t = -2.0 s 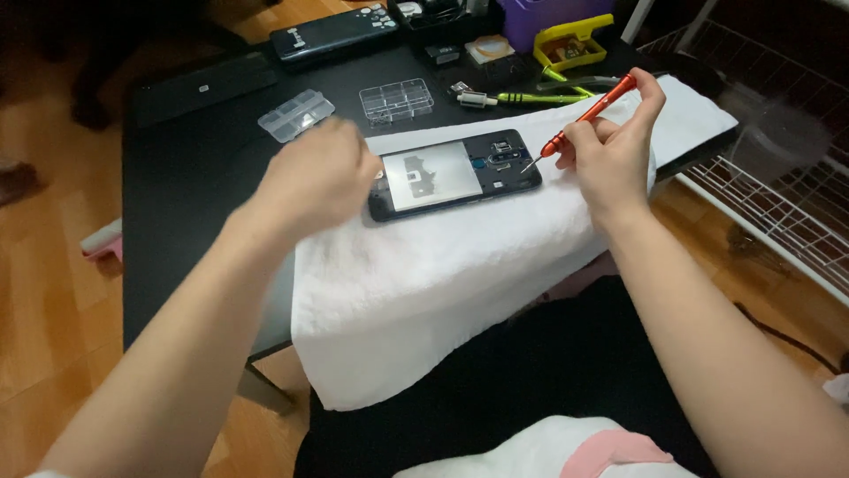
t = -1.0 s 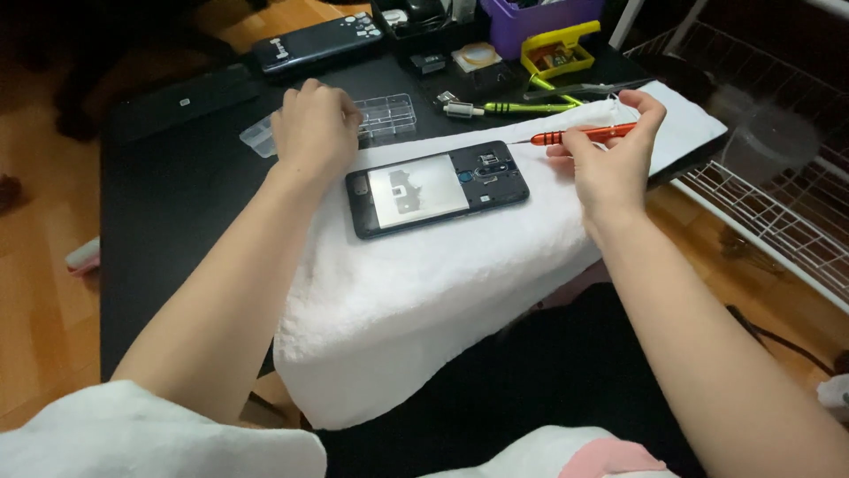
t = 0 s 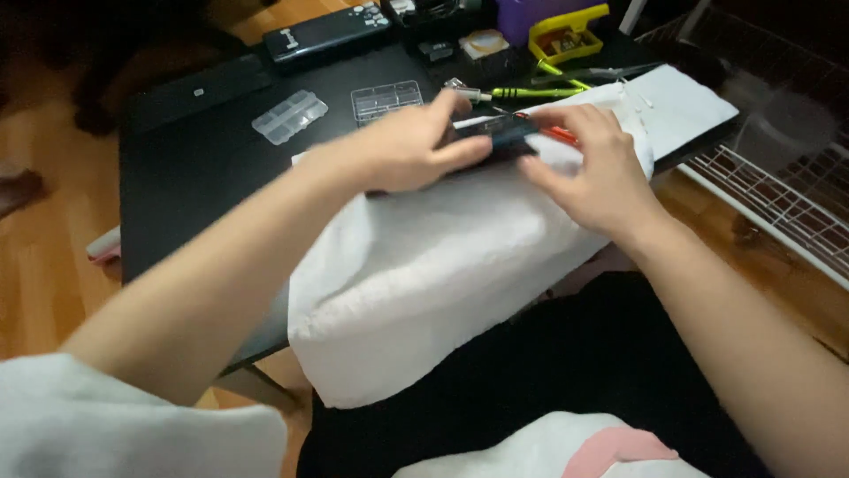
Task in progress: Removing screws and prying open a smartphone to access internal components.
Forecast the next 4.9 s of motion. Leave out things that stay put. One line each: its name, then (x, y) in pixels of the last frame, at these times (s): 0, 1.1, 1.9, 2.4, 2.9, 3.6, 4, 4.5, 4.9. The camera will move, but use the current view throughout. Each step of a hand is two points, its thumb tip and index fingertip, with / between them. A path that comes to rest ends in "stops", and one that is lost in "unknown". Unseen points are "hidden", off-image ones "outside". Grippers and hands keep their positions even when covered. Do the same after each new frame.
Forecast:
black smartphone: (464, 143) (468, 148) (470, 153) (467, 158) (481, 162) (509, 160) (454, 182) (465, 183) (454, 194)
left hand: (491, 144)/(468, 110) (505, 169)/(493, 126) (496, 130)/(473, 158) (507, 136)/(485, 164) (538, 156)/(489, 157) (537, 159)/(484, 179) (537, 155)/(491, 174) (540, 181)/(478, 169) (539, 191)/(485, 129)
right hand: (523, 164)/(532, 121) (526, 141)/(523, 106) (517, 137)/(511, 122) (526, 137)/(510, 122) (539, 150)/(515, 129) (545, 163)/(522, 134) (541, 162)/(519, 136) (547, 173)/(528, 148) (538, 173)/(521, 131)

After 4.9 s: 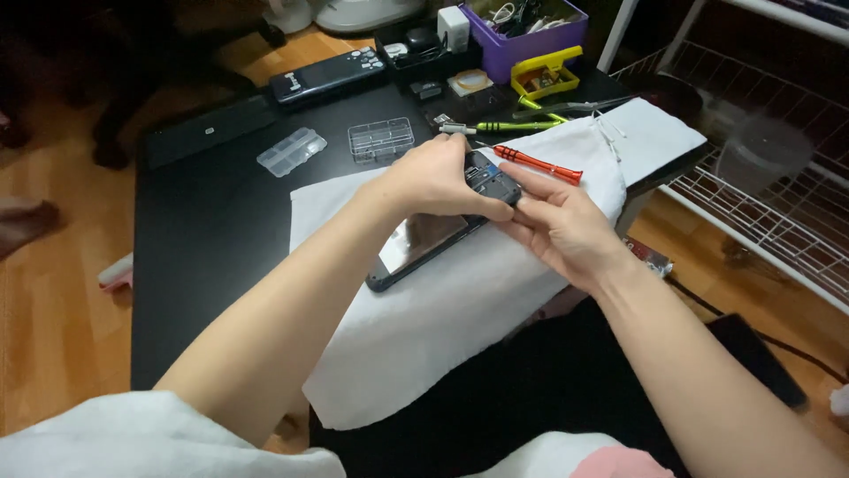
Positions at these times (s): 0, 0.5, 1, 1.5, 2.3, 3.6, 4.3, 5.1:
black smartphone: (442, 223) (442, 221) (442, 214) (429, 209) (430, 194) (422, 194) (448, 188) (428, 203)
left hand: (515, 219)/(468, 163) (510, 217)/(469, 147) (501, 221)/(469, 156) (363, 274)/(336, 200) (377, 238)/(356, 214) (403, 221)/(369, 197) (488, 186)/(449, 177) (489, 192)/(455, 178)
right hand: (515, 203)/(499, 165) (512, 205)/(494, 165) (514, 211)/(502, 155) (504, 213)/(490, 170) (492, 182)/(494, 147) (476, 191)/(479, 165) (496, 192)/(471, 166) (502, 194)/(462, 166)

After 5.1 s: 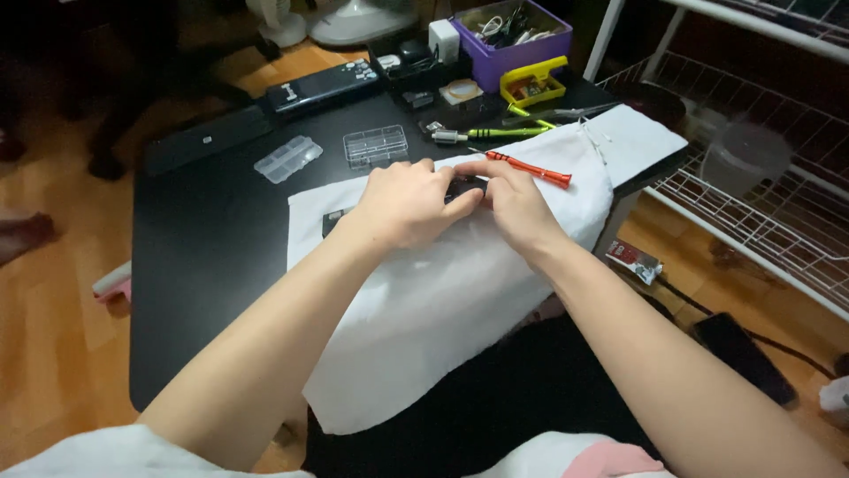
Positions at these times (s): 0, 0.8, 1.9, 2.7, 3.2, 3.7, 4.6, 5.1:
black smartphone: (422, 204) (416, 194) (423, 194) (402, 183) (411, 219) (417, 220) (424, 213) (421, 230)
red precision screwdriver: (527, 167) (527, 167) (520, 167) (568, 188) (597, 180) (576, 160) (571, 145) (557, 158)
left hand: (481, 192)/(448, 180) (421, 212)/(434, 175) (425, 209)/(432, 189) (416, 159)/(429, 148) (423, 204)/(439, 178) (481, 264)/(457, 186) (476, 252)/(477, 173) (481, 274)/(480, 199)
right hand: (494, 194)/(455, 169) (485, 189)/(451, 170) (511, 184)/(514, 152) (560, 205)/(556, 174) (573, 171)/(540, 209) (561, 150)/(544, 168) (552, 140)/(536, 153) (533, 154)/(525, 178)

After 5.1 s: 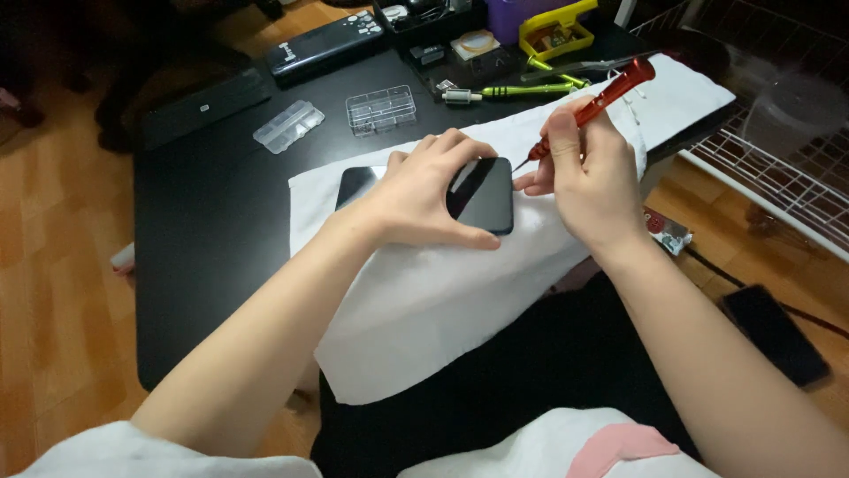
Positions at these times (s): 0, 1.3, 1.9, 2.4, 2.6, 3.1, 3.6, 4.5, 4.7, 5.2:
red precision screwdriver: (586, 113) (623, 125) (607, 93) (562, 103) (550, 91) (542, 92) (537, 91) (548, 56) (546, 67) (540, 84)
left hand: (496, 247)/(495, 163) (490, 246)/(492, 157) (480, 257)/(484, 170) (488, 264)/(479, 172) (490, 261)/(478, 169) (495, 268)/(474, 172) (490, 268)/(475, 172) (489, 239)/(484, 142) (484, 234)/(479, 136) (485, 242)/(474, 156)
right hand: (557, 109)/(547, 138) (580, 124)/(570, 130) (571, 90)/(561, 117) (524, 106)/(522, 125) (513, 103)/(519, 129) (506, 102)/(515, 134) (502, 101)/(514, 131) (514, 69)/(515, 95) (515, 71)/(515, 100) (506, 98)/(510, 116)

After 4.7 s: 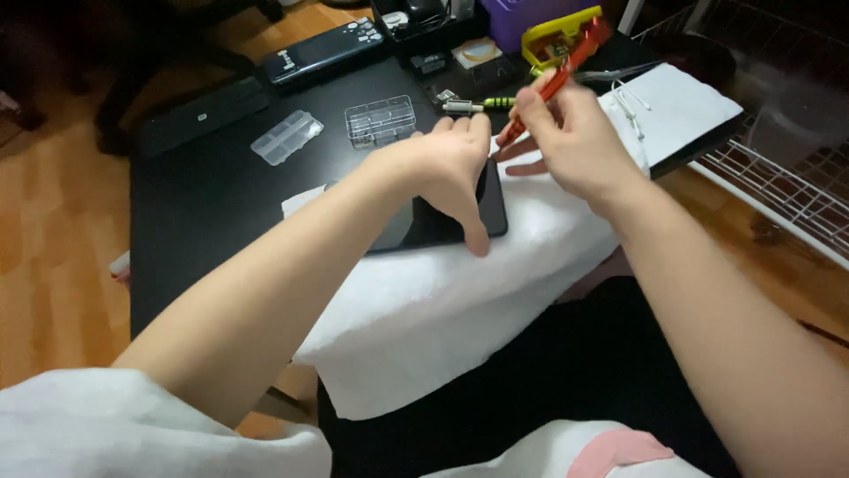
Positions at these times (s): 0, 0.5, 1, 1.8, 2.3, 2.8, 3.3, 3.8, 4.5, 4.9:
black smartphone: (419, 212) (420, 217) (422, 215) (418, 213) (418, 215) (416, 219) (413, 219) (415, 183) (419, 184) (414, 192)
red precision screwdriver: (548, 86) (542, 101) (517, 98) (538, 113) (523, 89) (543, 98) (552, 128) (589, 100) (617, 105) (566, 97)
left hand: (484, 255)/(479, 153) (484, 263)/(474, 173) (484, 263)/(479, 170) (487, 263)/(482, 172) (486, 266)/(490, 180) (486, 276)/(497, 182) (484, 275)/(494, 179) (485, 233)/(484, 124) (489, 236)/(488, 125) (484, 238)/(486, 138)
right hand: (516, 90)/(516, 118) (507, 115)/(511, 133) (491, 119)/(497, 135) (506, 122)/(529, 118) (505, 102)/(531, 20) (520, 104)/(555, 40) (527, 127)/(580, 97) (551, 88)/(581, 68) (598, 89)/(613, 97) (530, 95)/(551, 97)

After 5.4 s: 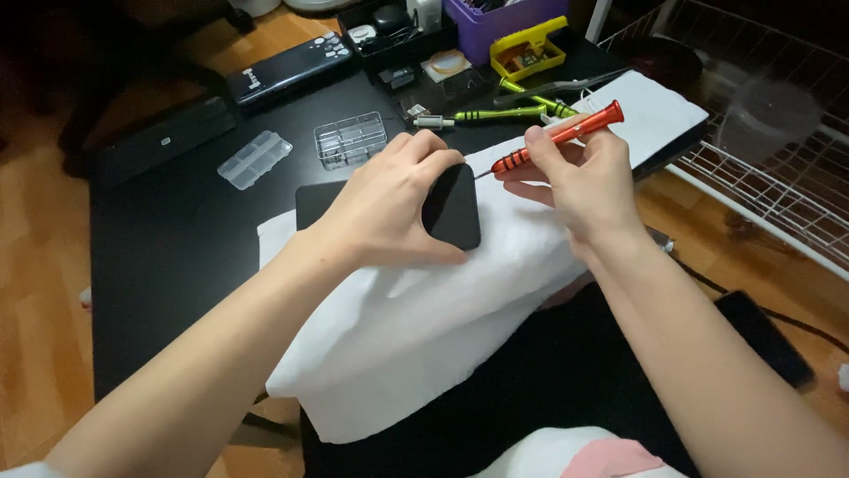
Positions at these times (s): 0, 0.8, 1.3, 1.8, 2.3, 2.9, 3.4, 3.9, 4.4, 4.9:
black smartphone: (389, 216) (389, 214) (388, 214) (385, 215) (384, 213) (360, 195) (354, 220) (371, 214) (356, 214) (332, 239)
red precision screwdriver: (554, 139) (530, 144) (545, 159) (545, 143) (541, 141) (547, 118) (544, 165) (542, 154) (526, 115) (518, 172)
left hand: (464, 261)/(462, 162) (463, 258)/(462, 159) (462, 250)/(460, 159) (462, 252)/(459, 165) (462, 252)/(458, 163) (448, 210)/(432, 108) (440, 204)/(435, 151) (393, 212)/(396, 210) (386, 207)/(377, 165) (368, 205)/(365, 155)
right hand: (528, 129)/(532, 141) (491, 142)/(510, 153) (514, 150)/(496, 168) (515, 138)/(496, 155) (521, 131)/(502, 148) (515, 108)/(495, 116) (525, 154)/(519, 160) (517, 144)/(501, 149) (496, 110)/(489, 122) (502, 186)/(525, 199)

